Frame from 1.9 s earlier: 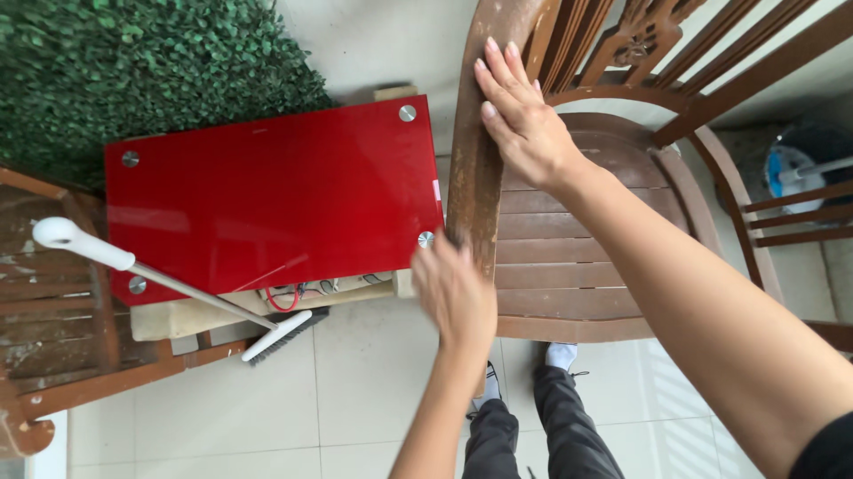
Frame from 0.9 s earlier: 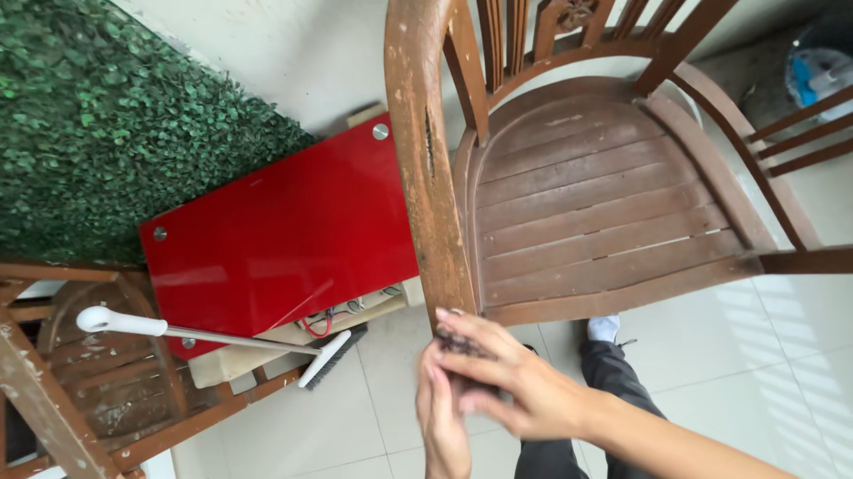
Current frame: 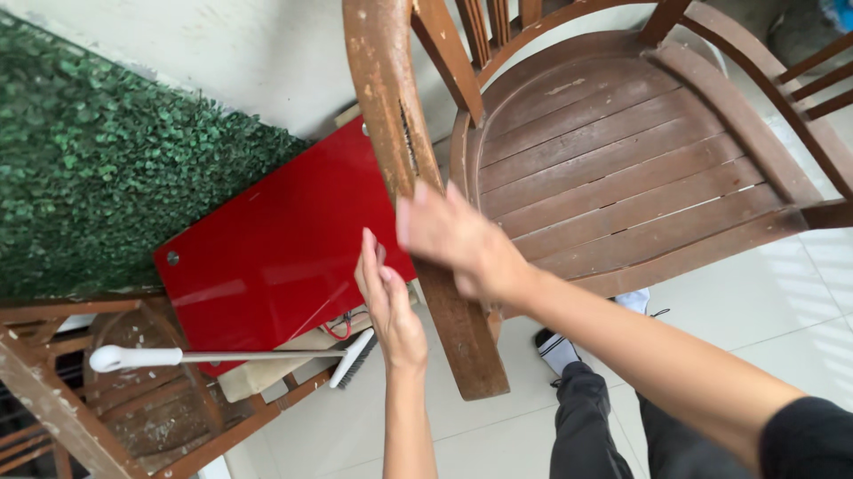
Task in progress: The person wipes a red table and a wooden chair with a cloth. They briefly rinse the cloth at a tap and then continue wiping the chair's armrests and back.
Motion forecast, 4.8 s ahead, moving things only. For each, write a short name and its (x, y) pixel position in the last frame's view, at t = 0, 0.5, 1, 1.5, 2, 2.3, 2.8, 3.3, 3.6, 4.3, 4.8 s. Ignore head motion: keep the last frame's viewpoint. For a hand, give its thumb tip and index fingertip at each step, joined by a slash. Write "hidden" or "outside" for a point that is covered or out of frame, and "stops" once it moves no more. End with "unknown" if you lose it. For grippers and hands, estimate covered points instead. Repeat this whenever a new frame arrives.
dark brown cloth: (496, 310) (514, 284) (472, 180) (470, 183) (468, 190) (485, 206) (493, 211) (501, 215) (480, 211) (486, 210) (490, 212)
left hand: (383, 266)/(368, 230) (449, 152)/(424, 108) (464, 155)/(436, 114) (469, 153)/(442, 114) (474, 147)/(448, 109) (473, 151)/(447, 112) (477, 152)/(450, 113) (483, 152)/(455, 114) (479, 151)/(450, 112) (476, 150)/(449, 111) (472, 146)/(447, 105)
right hand: (458, 245)/(412, 229) (509, 287)/(506, 261) (482, 189)/(472, 169) (483, 201)/(474, 177) (476, 211)/(474, 188) (482, 216)/(482, 196) (498, 229)/(490, 209) (504, 236)/(494, 210) (495, 248)/(485, 222) (499, 231)/(485, 208) (485, 220)/(477, 198)

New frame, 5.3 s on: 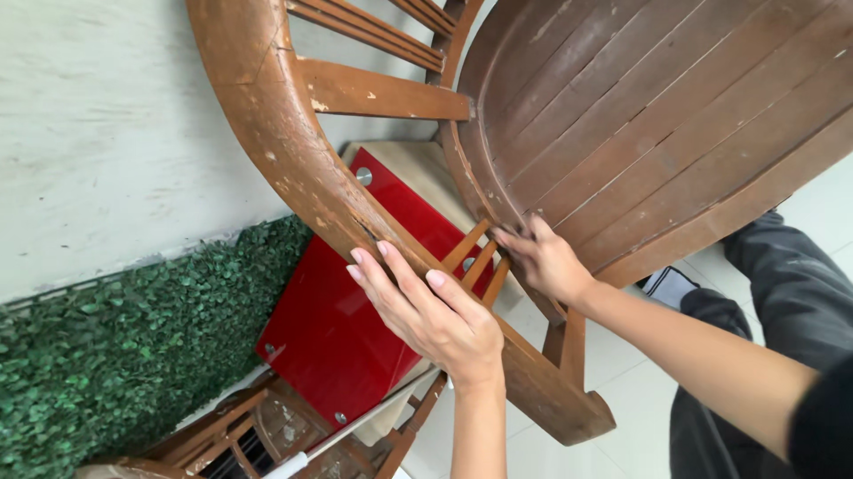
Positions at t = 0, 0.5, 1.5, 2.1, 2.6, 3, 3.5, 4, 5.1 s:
dark brown cloth: (517, 243) (524, 266) (555, 295) (578, 358) (579, 336) (573, 292) (582, 344) (508, 294) (323, 90)
left hand: (431, 273)/(384, 243) (425, 269)/(378, 239) (512, 343)/(460, 316) (533, 357)/(477, 332) (532, 356)/(478, 332) (531, 355)/(475, 332) (538, 348)/(483, 321) (427, 307)/(373, 278) (320, 151)/(265, 122)
right hand: (522, 256)/(497, 237) (554, 301)/(517, 283) (573, 325)/(552, 325) (597, 379)/(574, 361) (589, 343)/(577, 330) (584, 301)/(568, 284) (581, 347)/(561, 323) (529, 327)/(490, 319) (335, 101)/(318, 66)

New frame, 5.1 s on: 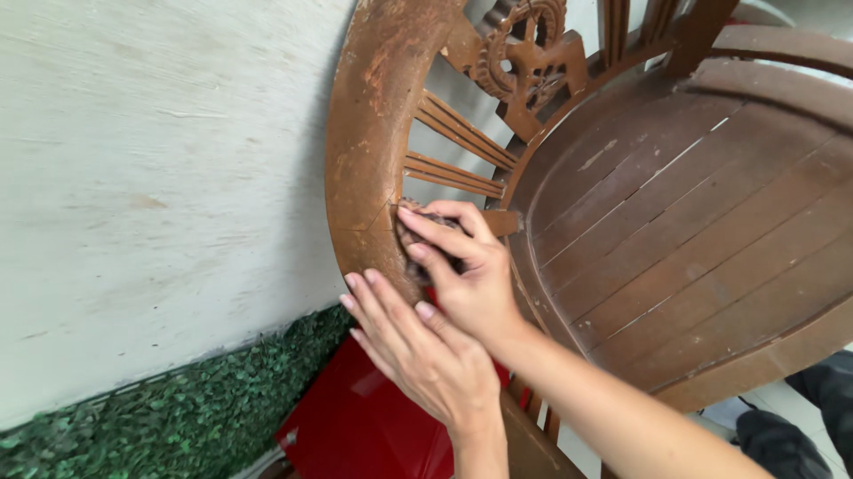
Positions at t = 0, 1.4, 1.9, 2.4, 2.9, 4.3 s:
dark brown cloth: (418, 239) (485, 227) (472, 230) (486, 253) (439, 172) (484, 153)
left hand: (418, 303)/(372, 269) (405, 293)/(367, 253) (402, 288)/(362, 250) (405, 292)/(362, 253) (406, 289)/(362, 252) (402, 282)/(349, 245)
right hand: (426, 248)/(419, 222) (487, 222)/(483, 196) (489, 236)/(480, 204) (498, 230)/(499, 210) (443, 171)/(438, 162) (483, 127)/(476, 111)

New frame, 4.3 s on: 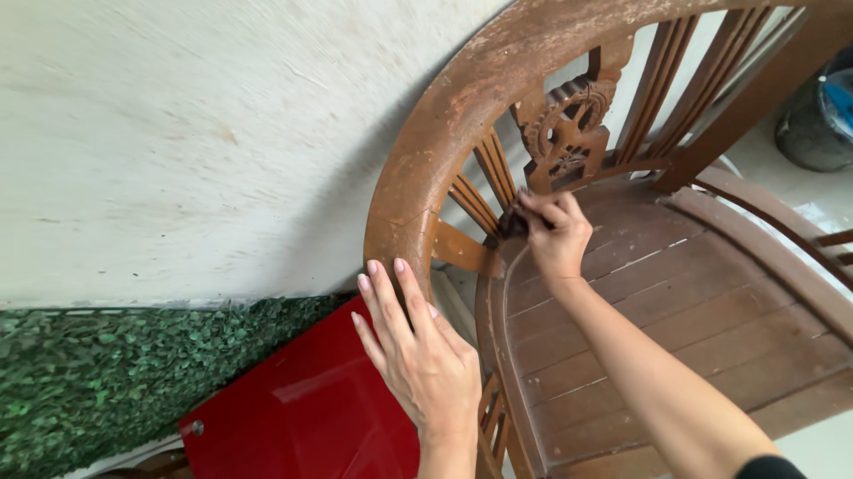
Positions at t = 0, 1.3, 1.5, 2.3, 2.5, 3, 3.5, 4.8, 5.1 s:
dark brown cloth: (517, 220) (570, 175) (592, 77) (593, 149) (595, 155) (602, 166) (615, 47) (591, 108) (579, 113)
left hand: (429, 310)/(397, 260) (436, 313)/(407, 264) (434, 312)/(404, 261) (377, 286)/(353, 230) (368, 264)/(343, 212) (382, 262)/(357, 212) (581, 197)/(558, 160) (575, 178)/(544, 139) (570, 178)/(539, 137)
right hand: (523, 198)/(525, 184) (597, 201)/(559, 178) (627, 122)/(596, 92) (623, 174)/(588, 163) (637, 186)/(592, 169) (639, 154)/(607, 133) (599, 95)/(623, 20) (611, 141)/(588, 103) (601, 136)/(568, 96)

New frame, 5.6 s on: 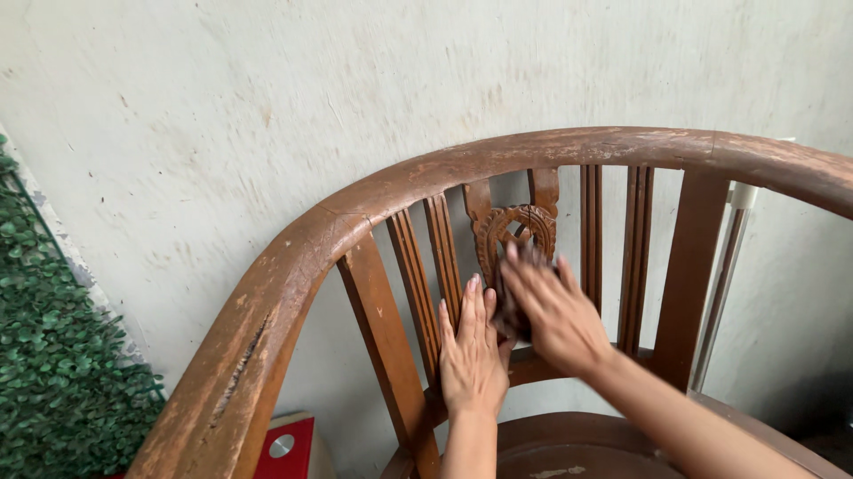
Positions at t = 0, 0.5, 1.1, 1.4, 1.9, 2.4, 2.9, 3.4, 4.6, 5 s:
dark brown cloth: (517, 286) (541, 352) (535, 371) (609, 186) (596, 341) (642, 196) (666, 284) (662, 325) outside outside
left hand: (513, 338)/(488, 287) (493, 376)/(472, 319) (480, 402)/(457, 341) (500, 390)/(476, 333) (517, 383)/(497, 325) (556, 383)/(532, 325) (553, 393)/(532, 325) (548, 400)/(530, 330) outside outside
right hand: (536, 308)/(507, 258) (568, 370)/(522, 334) (587, 393)/(521, 351) (634, 224)/(607, 163) (605, 367)/(577, 330) (667, 221)/(641, 167) (693, 321)/(654, 270) (669, 366)/(650, 323) outside outside

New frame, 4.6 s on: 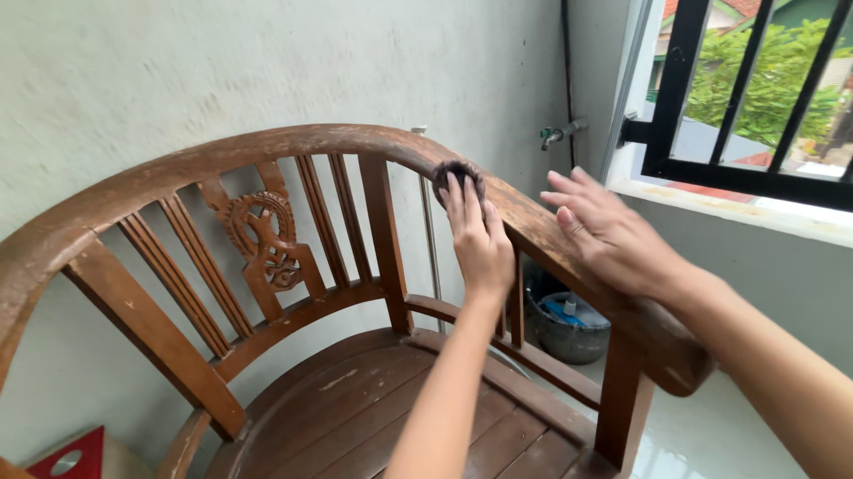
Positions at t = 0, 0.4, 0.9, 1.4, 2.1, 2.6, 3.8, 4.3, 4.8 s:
dark brown cloth: (457, 181) (484, 191) (432, 153) (621, 284) (639, 308) (480, 241) (520, 359) (522, 354) (531, 355)
left hand: (489, 202)/(472, 177) (494, 199)/(489, 181) (442, 159)/(437, 143) (650, 318)/(621, 261) (671, 354)/(654, 301) (519, 268)/(497, 227) (526, 392)/(539, 358) (519, 387)/(548, 363) (530, 395)/(556, 371)
right hand: (559, 218)/(547, 199) (561, 239)/(543, 217) (570, 223)/(545, 213) (637, 171)/(575, 185) (639, 179)/(580, 191) (564, 238)/(542, 209) (564, 242)/(542, 225) (560, 251)/(539, 232) (559, 252)/(537, 234)

